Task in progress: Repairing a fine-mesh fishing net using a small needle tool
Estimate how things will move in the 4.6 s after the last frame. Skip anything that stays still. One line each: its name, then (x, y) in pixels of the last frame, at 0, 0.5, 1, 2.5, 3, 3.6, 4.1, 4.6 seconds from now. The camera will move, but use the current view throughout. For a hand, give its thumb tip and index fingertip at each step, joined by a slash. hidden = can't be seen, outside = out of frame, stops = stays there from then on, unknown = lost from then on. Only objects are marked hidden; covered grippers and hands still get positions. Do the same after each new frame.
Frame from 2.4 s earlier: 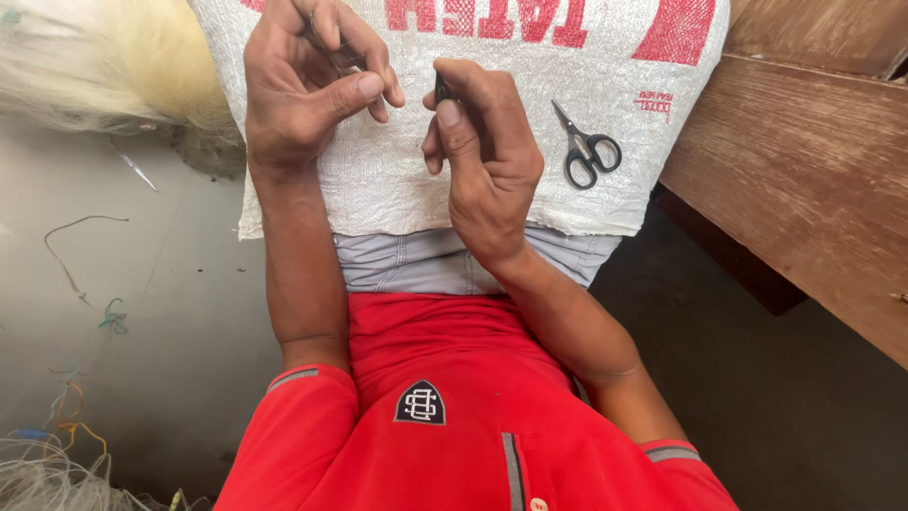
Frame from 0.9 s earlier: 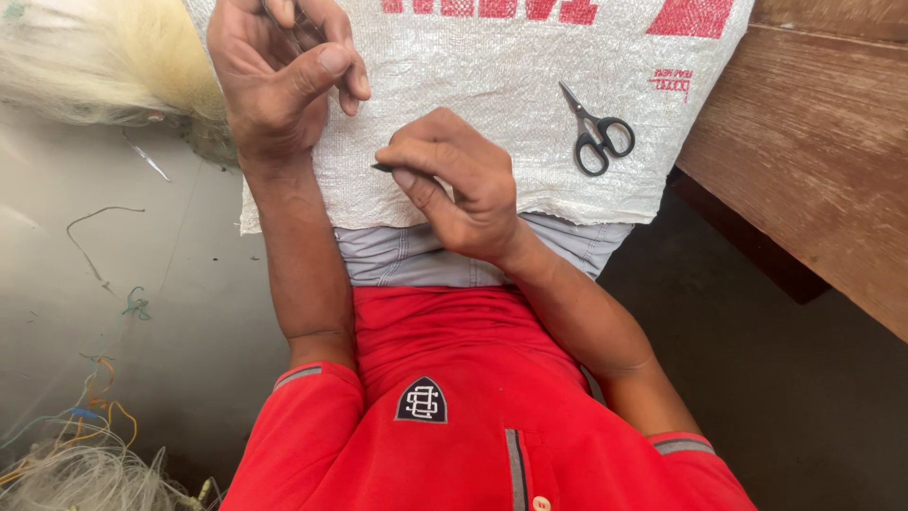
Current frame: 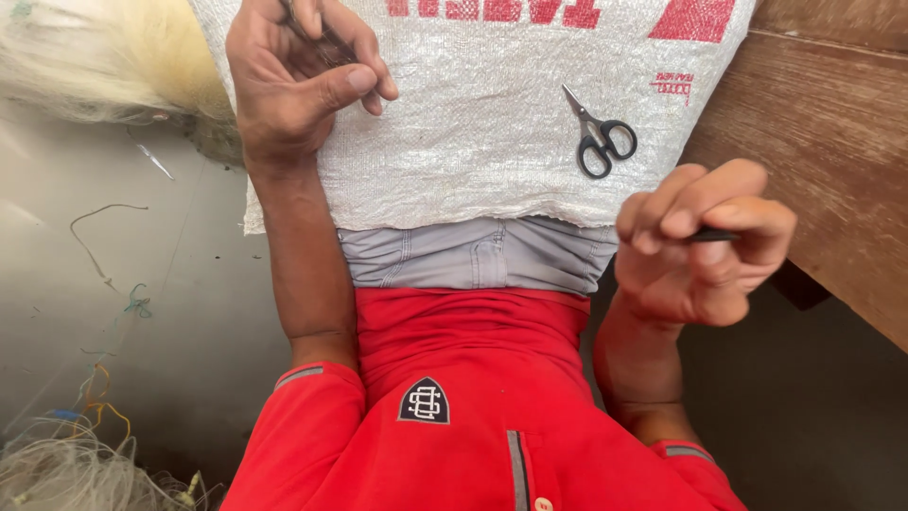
black netting needle: (712, 234) (792, 221) (844, 226) (386, 80) (478, 139) (603, 220) (442, 98) (432, 83)
thin dark metal tool: (309, 31) (324, 42) (327, 45) stops
left hand: (366, 82)/(301, 38) (373, 83)/(316, 37) (377, 86)/(320, 38) (389, 104)/(340, 42) (384, 99)/(331, 47) (385, 91)/(329, 40) stops
right hand: (715, 246)/(723, 215) (796, 241)/(814, 204) (850, 240)/(874, 210) (379, 92)/(353, 70) (399, 227)/(399, 227) (615, 244)/(619, 206) (421, 98)/(412, 80) (432, 104)/(453, 23)

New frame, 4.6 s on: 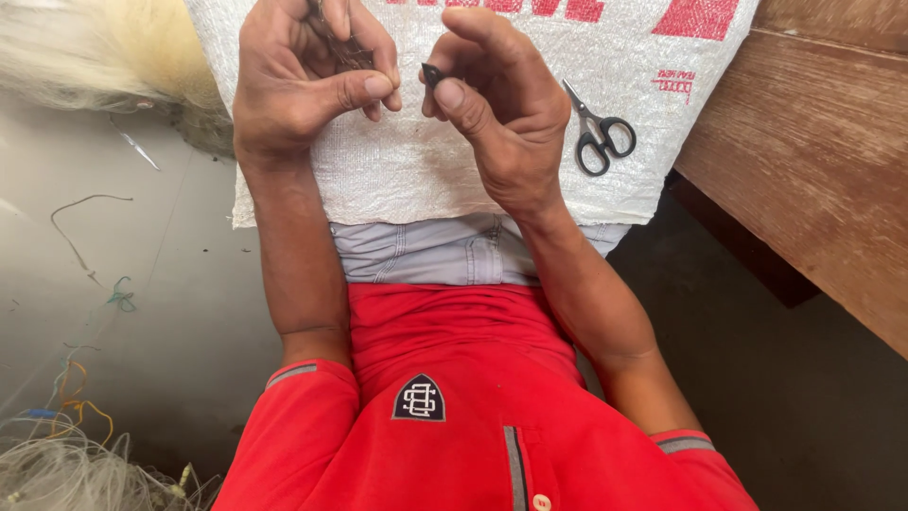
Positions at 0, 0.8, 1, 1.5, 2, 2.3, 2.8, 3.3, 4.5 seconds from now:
black netting needle: (436, 78) (582, 66) (535, 72) (584, 168) (605, 204) (603, 234) (474, 274) (510, 223) (459, 117)
thin dark metal tool: (335, 40) (329, 44) (328, 42) (323, 40) (322, 36) (327, 37) (341, 25) hidden (333, 75)
left hand: (384, 90)/(332, 31) (382, 87)/(327, 41) (381, 90)/(327, 39) (376, 85)/(321, 39) (372, 72)/(319, 32) (381, 74)/(323, 33) (377, 53)/(346, 22) outside (321, 66)/(310, 41)
right hand: (435, 99)/(457, 17) (591, 96)/(584, 45) (499, 95)/(500, 45) (553, 175)/(542, 172) (572, 210)/(560, 210) (558, 242)/(550, 243) (459, 265)/(442, 256) (476, 225)/(461, 215) (437, 113)/(430, 109)

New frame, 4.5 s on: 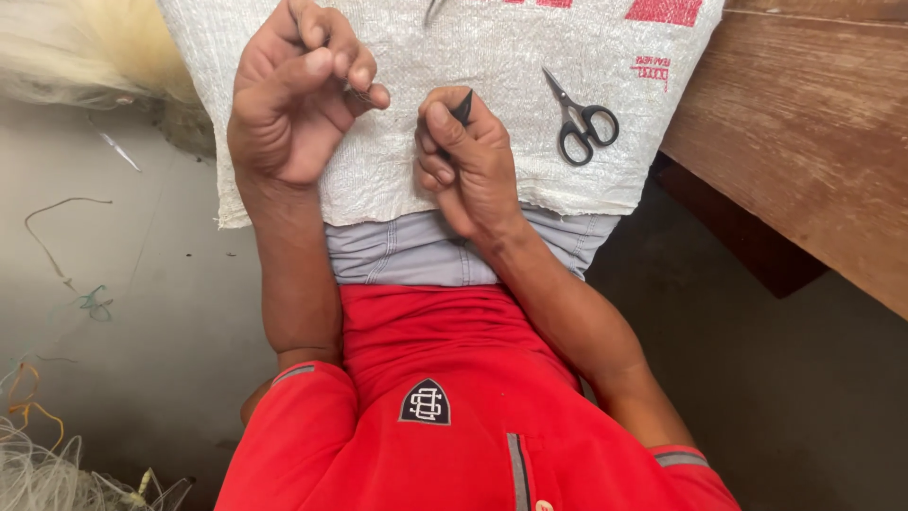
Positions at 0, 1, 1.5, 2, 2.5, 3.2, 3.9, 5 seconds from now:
black netting needle: (458, 116) (487, 127) (371, 296) (353, 234) (339, 243) (498, 152) (448, 113) (414, 101)
thin dark metal tool: (335, 74) (344, 65) (373, 77) (366, 77) (378, 69) (332, 71) (326, 86) (335, 78)
left hand: (324, 65)/(312, 40) (365, 91)/(332, 59) (369, 108)/(374, 70) (397, 116)/(366, 74) (422, 133)/(385, 65) (324, 89)/(328, 70) (323, 102)/(323, 76) (322, 98)/(336, 75)
right hand: (438, 112)/(430, 109) (464, 126)/(454, 113) (364, 278)/(362, 267) (352, 224)/(351, 203) (344, 232)/(333, 210) (496, 161)/(482, 125) (424, 122)/(417, 106) (418, 102)/(408, 96)

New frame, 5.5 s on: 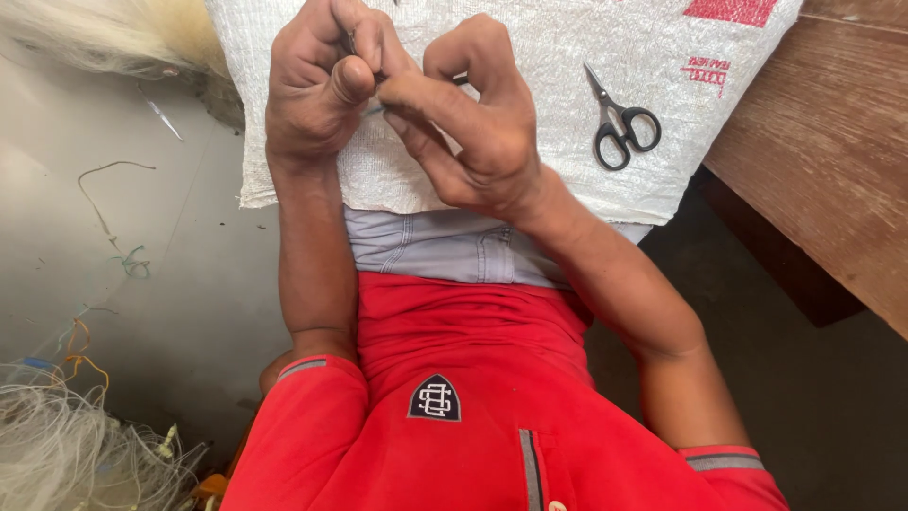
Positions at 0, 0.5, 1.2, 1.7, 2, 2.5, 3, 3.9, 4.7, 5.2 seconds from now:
black netting needle: (418, 94) (398, 172) (371, 273) (461, 162) (521, 88) (461, 63) (444, 83) (421, 122) (490, 168) (517, 189)
thin dark metal tool: (360, 60) (350, 48) (346, 44) (350, 46) (358, 52) (365, 57) (366, 61) (372, 65) (364, 53) (360, 49)
left hand: (366, 85)/(369, 59) (349, 83)/(358, 58) (364, 89)/(357, 54) (394, 103)/(357, 49) (400, 105)/(364, 52) (410, 113)/(376, 57) (407, 117)/(372, 61) (415, 123)/(378, 70) (382, 95)/(369, 47) (371, 80)/(367, 48)
right hand: (392, 108)/(379, 92) (469, 193)/(474, 195) (376, 275)/(374, 265) (528, 235)/(523, 215) (498, 82)/(489, 88) (463, 64)/(448, 59) (460, 93)/(446, 76) (433, 108)/(407, 100) (490, 181)/(480, 162) (485, 206)/(478, 199)

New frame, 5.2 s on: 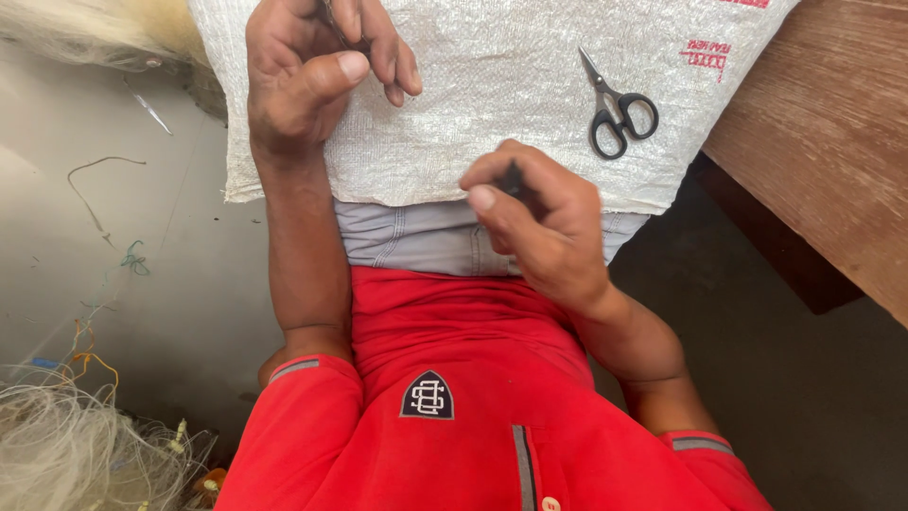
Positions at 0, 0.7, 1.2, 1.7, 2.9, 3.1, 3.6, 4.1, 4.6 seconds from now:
black netting needle: (511, 179) (466, 202) (535, 144) (521, 162) (528, 186) (580, 127) (609, 56) (643, 42) (680, 66)
thin dark metal tool: (343, 31) (341, 30) (320, 30) (326, 32) (334, 35) (336, 37) (344, 34) (360, 32) (359, 33)
left hand: (356, 64)/(351, 30) (383, 74)/(347, 42) (366, 66)/(333, 35) (365, 79)/(334, 39) (377, 84)/(330, 31) (383, 82)/(331, 32) (401, 87)/(333, 35) (403, 79)/(344, 37) (407, 69)/(380, 28)
right hand: (478, 196)/(470, 190) (427, 211)/(417, 201) (500, 155)/(489, 141) (485, 182)/(469, 166) (488, 209)/(471, 203) (543, 149)/(523, 135) (562, 76)/(542, 66) (600, 60)/(576, 56) (630, 87)/(612, 87)

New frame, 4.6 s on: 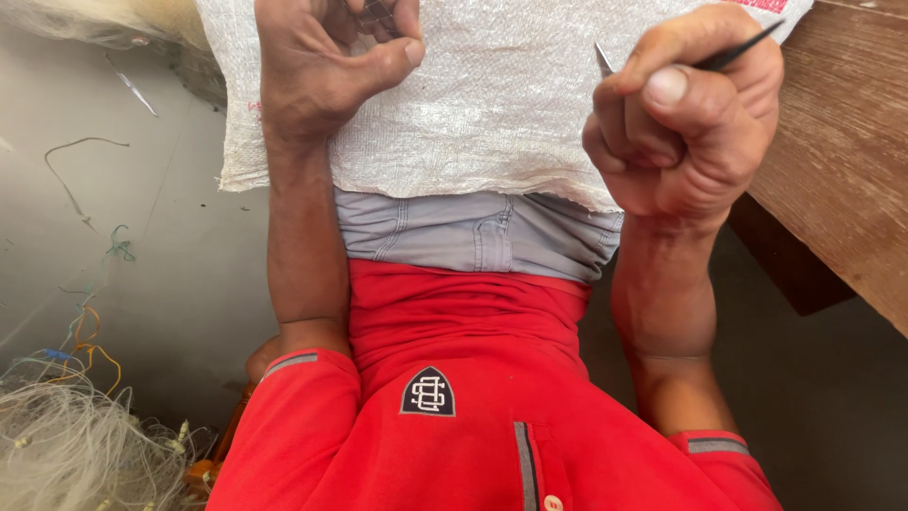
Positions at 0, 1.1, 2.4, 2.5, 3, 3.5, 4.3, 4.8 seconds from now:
black netting needle: (717, 60) (486, 24) (641, 135) (653, 136) (605, 107) (497, 5) (459, 33) (226, 343)
thin dark metal tool: (375, 14) (362, 12) outside outside outside outside stops
left hand: (422, 56)/(397, 10) (425, 40)/(374, 6) (395, 27)/outside (379, 25)/outside (361, 29)/outside (360, 34)/outside (371, 25)/outside (371, 40)/outside
right hand: (662, 80)/(644, 80) (417, 22)/(404, 9) (616, 139)/(590, 112) (658, 152)/(610, 94) (582, 118)/(568, 73) (505, 7)/outside (415, 38)/(415, 46) (233, 313)/(226, 316)

